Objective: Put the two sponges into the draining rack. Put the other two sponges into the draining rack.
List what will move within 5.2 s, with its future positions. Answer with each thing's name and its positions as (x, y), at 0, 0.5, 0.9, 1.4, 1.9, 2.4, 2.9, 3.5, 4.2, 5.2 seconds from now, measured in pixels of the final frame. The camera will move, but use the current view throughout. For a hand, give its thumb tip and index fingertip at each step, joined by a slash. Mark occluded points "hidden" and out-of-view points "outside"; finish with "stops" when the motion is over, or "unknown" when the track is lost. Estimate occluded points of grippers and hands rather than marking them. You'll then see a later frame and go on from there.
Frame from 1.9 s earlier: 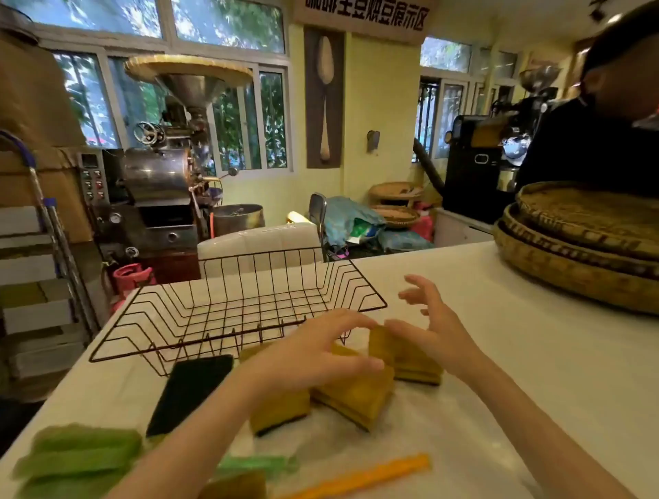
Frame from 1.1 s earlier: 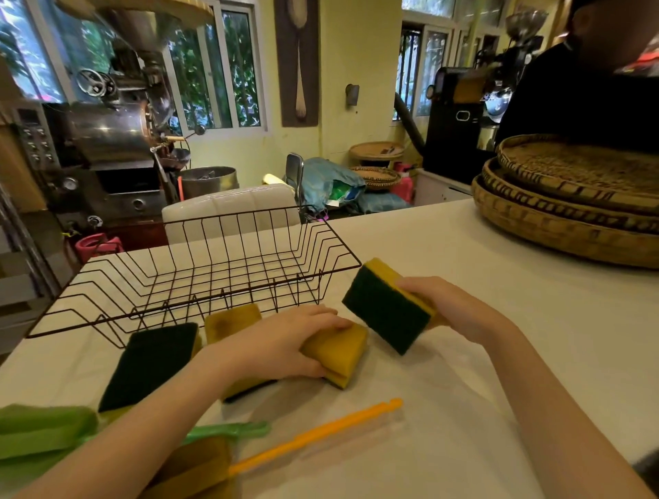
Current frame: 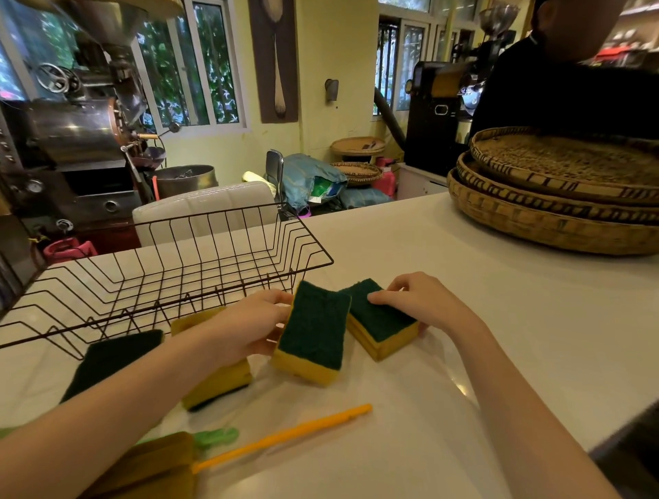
yellow sponge with green scouring pad: (378, 319) (377, 320) (371, 324) (391, 309) (323, 209) (252, 214) (257, 248) (259, 252) (253, 253) (253, 253)
yellow sponge with green scouring pad: (313, 332) (315, 348) (313, 350) (325, 317) (253, 213) (218, 250) (218, 257) (223, 261) (210, 262) (210, 262)
left hand: (304, 309)/(308, 305) (343, 343)/(336, 331) (326, 382)/(332, 337) (342, 337)/(343, 298) (265, 228)/(267, 200) (229, 261)/(227, 240) (230, 268)/(227, 246) (236, 270)/(232, 250) (182, 289)/(180, 208) (159, 418)/(169, 342)
right hand: (366, 291)/(379, 298) (355, 300)/(354, 284) (383, 363)/(351, 315) (393, 335)/(366, 292) (331, 235)/(317, 193) (260, 240)/(248, 204) (262, 265)/(245, 239) (259, 270)/(244, 245) (183, 289)/(169, 222) (208, 403)/(181, 355)

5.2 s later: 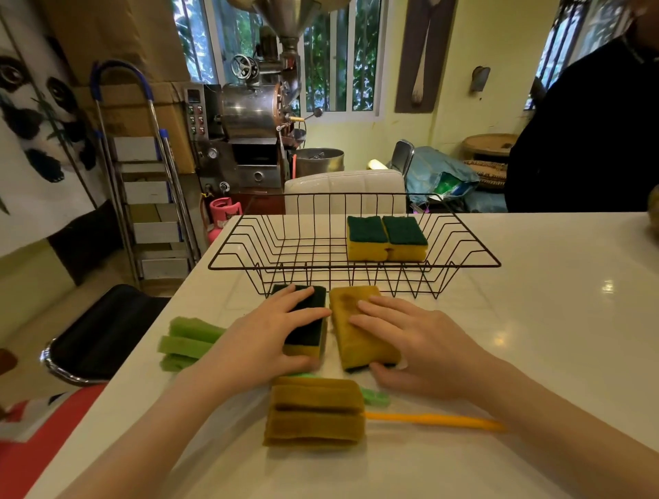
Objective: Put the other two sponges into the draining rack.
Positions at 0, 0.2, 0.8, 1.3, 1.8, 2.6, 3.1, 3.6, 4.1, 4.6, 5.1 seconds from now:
yellow sponge with green scouring pad: (364, 327) (378, 307) (386, 330) (369, 338) (372, 339) (390, 223) (327, 194) (327, 226) (328, 235) stops
yellow sponge with dark green scouring pad: (300, 323) (300, 323) (300, 323) (307, 327) (300, 328) (300, 218) (293, 231) (287, 243) stops
left hand: (326, 360)/(340, 299) (326, 359)/(339, 300) (330, 363)/(340, 299) (334, 366)/(332, 307) (310, 360)/(328, 313) (309, 232)/(323, 191) (302, 237)/(310, 208) (295, 248)/(306, 224) (294, 248)/(306, 224) (298, 252)/(306, 230) (326, 252)/(321, 192)
right hand: (367, 363)/(348, 314) (384, 330)/(376, 285) (411, 285)/(403, 309) (358, 360)/(363, 309) (359, 358)/(364, 311) (400, 235)/(392, 196) (328, 207)/(333, 166) (327, 238)/(320, 200) (323, 245)/(314, 213) (325, 248)/(315, 221) (324, 242)/(323, 182)

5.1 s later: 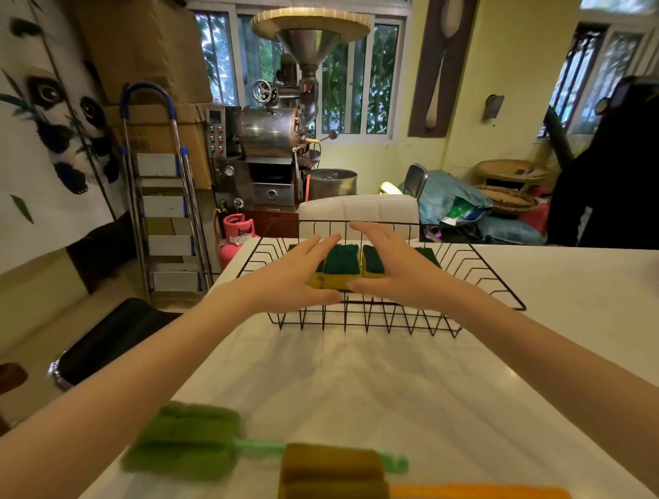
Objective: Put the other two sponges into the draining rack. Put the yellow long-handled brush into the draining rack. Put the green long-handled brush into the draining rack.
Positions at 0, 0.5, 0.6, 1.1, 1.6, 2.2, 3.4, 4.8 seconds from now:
yellow long-handled sponge brush: (407, 492) (407, 492) (407, 492) outside (402, 406) (369, 265) (344, 299) (345, 303)
green long-handled sponge brush: (259, 447) (259, 447) (259, 447) (259, 447) (259, 447) (259, 447) (259, 447) (256, 474)
left hand: (346, 293)/(342, 229) outside/(403, 396) outside/(414, 426) outside/(412, 473) (369, 450)/(402, 371) (333, 277)/(356, 229) (319, 303)/(329, 279) outside/(235, 414)
right hand: (344, 282)/(345, 219) outside/(410, 394) outside/(416, 423) outside (451, 429)/(439, 422) (418, 278)/(412, 264) (389, 303)/(382, 304) (312, 486)/(283, 423)

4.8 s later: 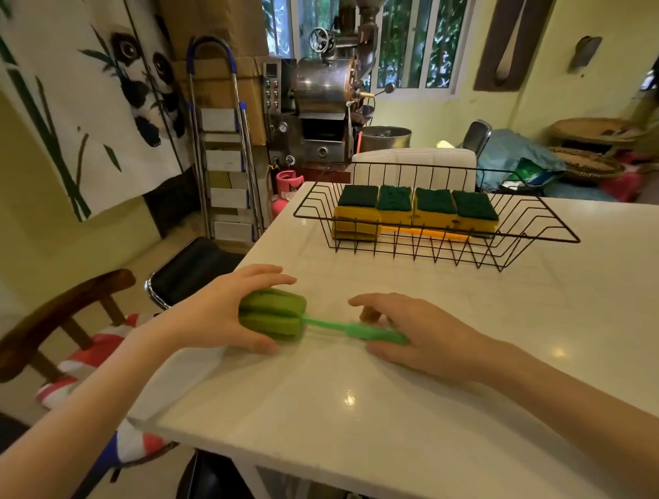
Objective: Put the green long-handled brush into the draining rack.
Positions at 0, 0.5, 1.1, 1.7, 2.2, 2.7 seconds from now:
green long-handled sponge brush: (321, 323) (357, 267) (423, 178) (426, 168) (478, 136) (444, 197)
left hand: (287, 355)/(306, 285) (320, 282)/(337, 233) (391, 191)/(401, 152) (406, 163)/(408, 114) (426, 167)/(439, 159) (397, 210)/(407, 206)
right hand: (361, 342)/(341, 298) (401, 276)/(381, 259) (460, 179)/(448, 169) (450, 183)/(442, 174) (440, 156)/(446, 150) (467, 175)/(453, 144)

